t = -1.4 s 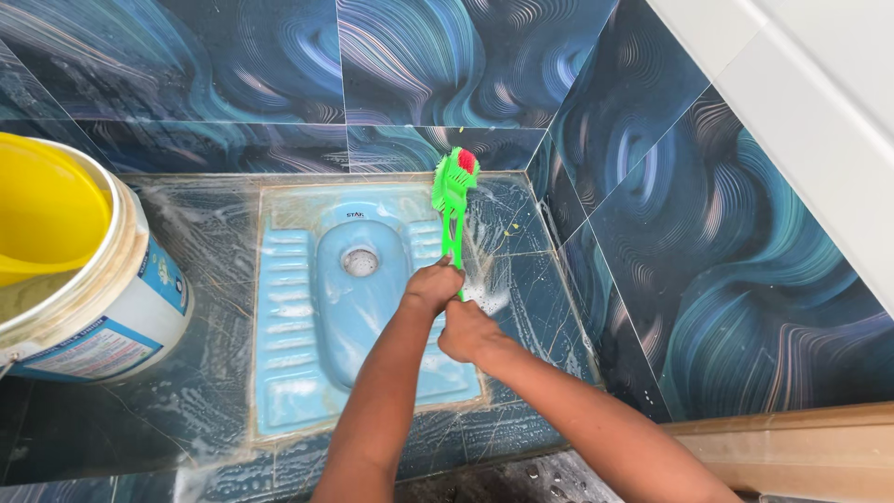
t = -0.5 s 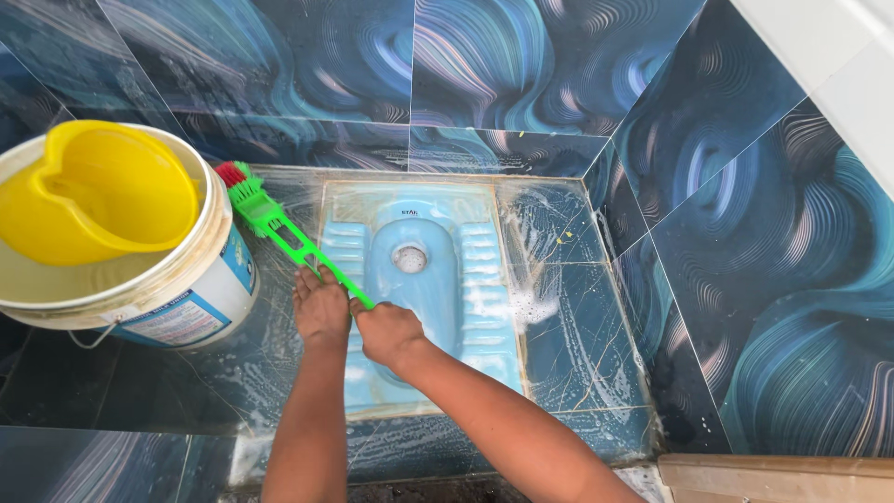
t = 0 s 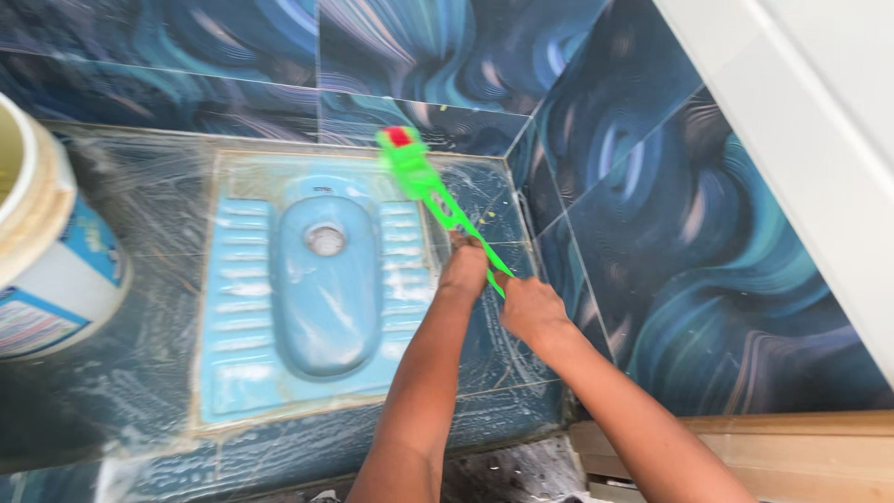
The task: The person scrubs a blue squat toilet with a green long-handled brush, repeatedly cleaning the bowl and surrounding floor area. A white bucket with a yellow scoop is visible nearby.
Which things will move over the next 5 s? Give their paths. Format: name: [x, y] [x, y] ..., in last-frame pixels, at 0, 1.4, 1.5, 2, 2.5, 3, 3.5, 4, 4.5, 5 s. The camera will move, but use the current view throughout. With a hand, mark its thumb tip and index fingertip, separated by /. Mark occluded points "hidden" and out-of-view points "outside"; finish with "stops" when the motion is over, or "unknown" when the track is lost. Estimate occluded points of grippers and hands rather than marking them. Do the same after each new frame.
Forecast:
green long-handled toilet brush: [446, 210] [234, 218] [314, 206] [455, 207] [367, 206] [253, 225] [501, 215] [415, 216] [259, 238] [251, 278]
left hand: [477, 258]/[472, 240] [293, 251]/[283, 249] [351, 244]/[346, 243] [473, 246]/[473, 243] [379, 264]/[375, 257] [324, 271]/[307, 259] [499, 260]/[505, 251] [412, 285]/[411, 258] [303, 280]/[304, 274] [312, 309]/[309, 304]
right hand: [514, 305]/[498, 276] [336, 312]/[310, 276] [395, 298]/[374, 265] [509, 297]/[500, 262] [386, 326]/[390, 311] [354, 319]/[346, 278] [506, 289]/[527, 269] [400, 328]/[416, 307] [338, 340]/[307, 295] [328, 361]/[330, 361]

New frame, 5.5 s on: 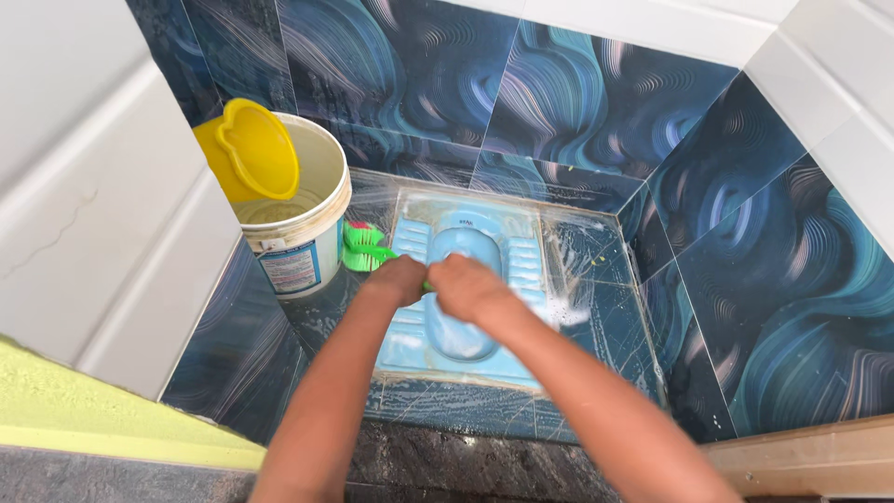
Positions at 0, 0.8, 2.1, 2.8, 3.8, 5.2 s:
green long-handled toilet brush: [388, 258] [377, 301] [484, 289] [460, 286] [534, 303] [441, 280]
left hand: [424, 289]/[423, 285] [437, 312]/[437, 307] [510, 288]/[509, 287] [482, 305]/[483, 307] [531, 313]/[528, 308] [481, 282]/[472, 270]
right hand: [447, 290]/[442, 285] [489, 323]/[466, 308] [588, 284]/[553, 266] [538, 332]/[531, 329] [597, 299]/[578, 281] [425, 242]/[440, 225]

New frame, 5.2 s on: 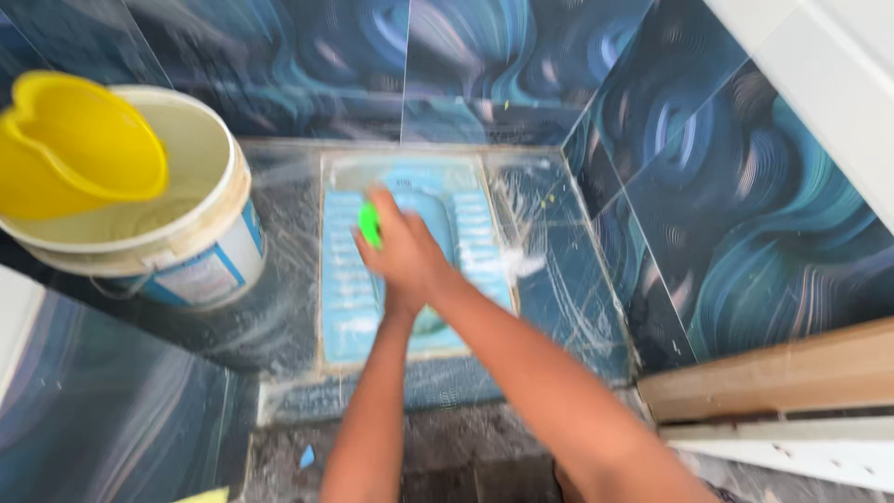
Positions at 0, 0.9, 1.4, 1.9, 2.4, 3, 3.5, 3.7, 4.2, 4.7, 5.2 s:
green long-handled toilet brush: [391, 263] [387, 267] [431, 249] [494, 266] [508, 208] [580, 245] [594, 226] [602, 229] [595, 261] [602, 235] [625, 253]
left hand: [439, 252]/[427, 237] [413, 265]/[407, 253] [441, 268]/[444, 253] [482, 273]/[489, 267] [496, 221]/[496, 209] [561, 264]/[564, 256] [596, 242]/[600, 223] [613, 249]/[615, 220] [607, 291]/[604, 283] [575, 254]/[570, 247] [605, 269]/[616, 258]
right hand: [359, 227]/[373, 203] [341, 320]/[330, 297] [454, 258]/[470, 258] [596, 218]/[591, 223] [536, 146]/[559, 154] [599, 257]/[643, 264] [575, 229]/[623, 237] [569, 182]/[598, 203] [565, 164]/[581, 181] [627, 210]/[646, 233] [650, 287]/[675, 294]

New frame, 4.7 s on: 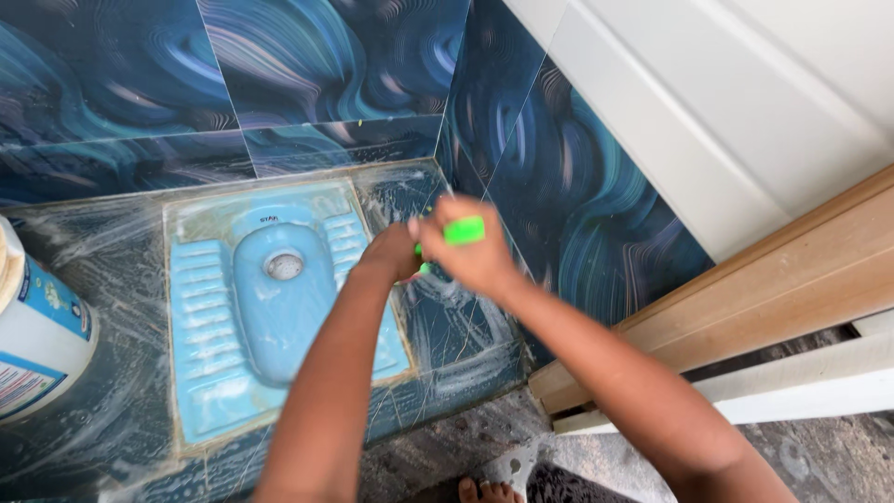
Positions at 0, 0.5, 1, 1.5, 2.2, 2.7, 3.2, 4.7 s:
green long-handled toilet brush: [433, 247] [468, 258] [426, 270] [408, 268] [425, 297] [481, 270] [472, 290] [454, 266]
left hand: [434, 265]/[431, 259] [469, 273]/[479, 261] [436, 278]/[444, 262] [416, 290]/[422, 274] [416, 301]/[426, 293] [484, 263]/[483, 257] [462, 286]/[460, 264] [466, 284]/[462, 250]
right hand: [413, 227]/[438, 245] [468, 291]/[492, 293] [430, 293]/[452, 292] [413, 310]/[443, 303] [494, 228]/[504, 235] [506, 203]/[530, 210] [440, 247]/[481, 258] [438, 305]/[464, 302]

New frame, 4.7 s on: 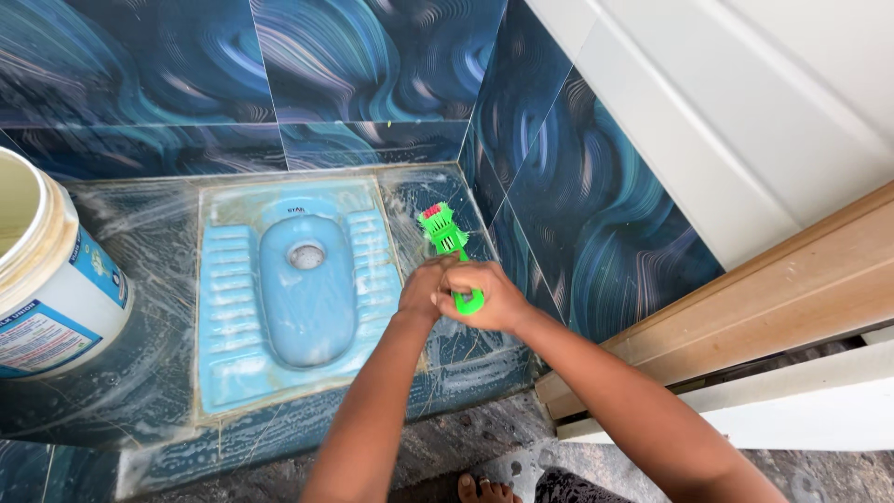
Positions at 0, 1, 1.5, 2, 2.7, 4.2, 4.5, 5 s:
green long-handled toilet brush: [454, 260] [430, 268] [423, 312] [420, 339] [378, 256] [301, 297] [324, 315] [338, 301]
left hand: [465, 280]/[464, 246] [444, 275]/[424, 265] [433, 320]/[423, 308] [418, 342]/[426, 315] [398, 283]/[406, 257] [316, 293]/[322, 283] [326, 334]/[333, 317] [338, 314]/[344, 305]
right hand: [435, 295]/[461, 294] [440, 227]/[472, 254] [429, 307]/[468, 325] [436, 380]/[478, 377] [380, 316]/[393, 314] [310, 340]/[308, 334] [336, 335]/[371, 316] [360, 284]/[359, 289]

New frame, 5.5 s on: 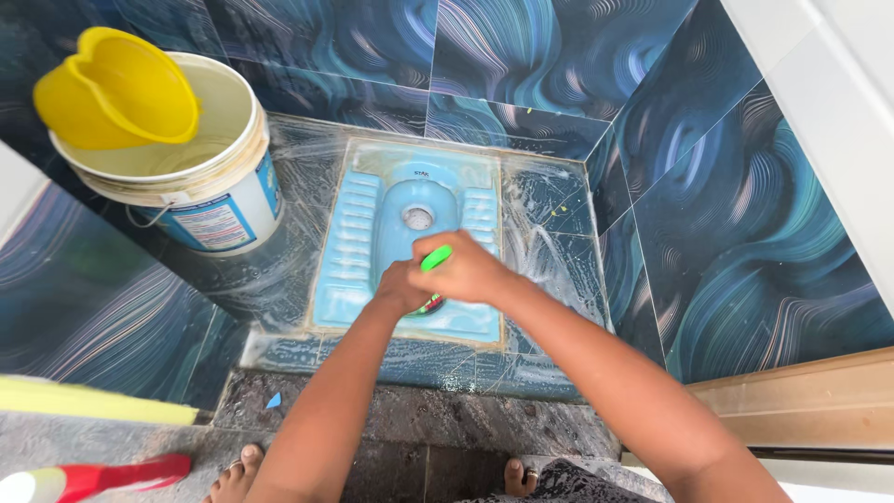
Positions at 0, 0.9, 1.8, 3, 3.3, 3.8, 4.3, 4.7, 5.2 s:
green long-handled toilet brush: [429, 282] [399, 310] [415, 252] [416, 230] [381, 236] [398, 230] [424, 231] [412, 237] [420, 226]
left hand: [435, 284]/[433, 274] [391, 308]/[390, 300] [431, 261]/[432, 246] [448, 231]/[435, 233] [406, 259]/[400, 239] [407, 267]/[396, 240] [452, 257]/[451, 240] [438, 265]/[434, 251] [450, 230]/[449, 223]
right hand: [418, 278]/[423, 275] [378, 300]/[383, 295] [422, 243]/[442, 252] [441, 192]/[445, 196] [367, 255]/[369, 245] [380, 267]/[375, 253] [457, 246]/[455, 244] [440, 266]/[435, 258] [461, 224]/[457, 225]

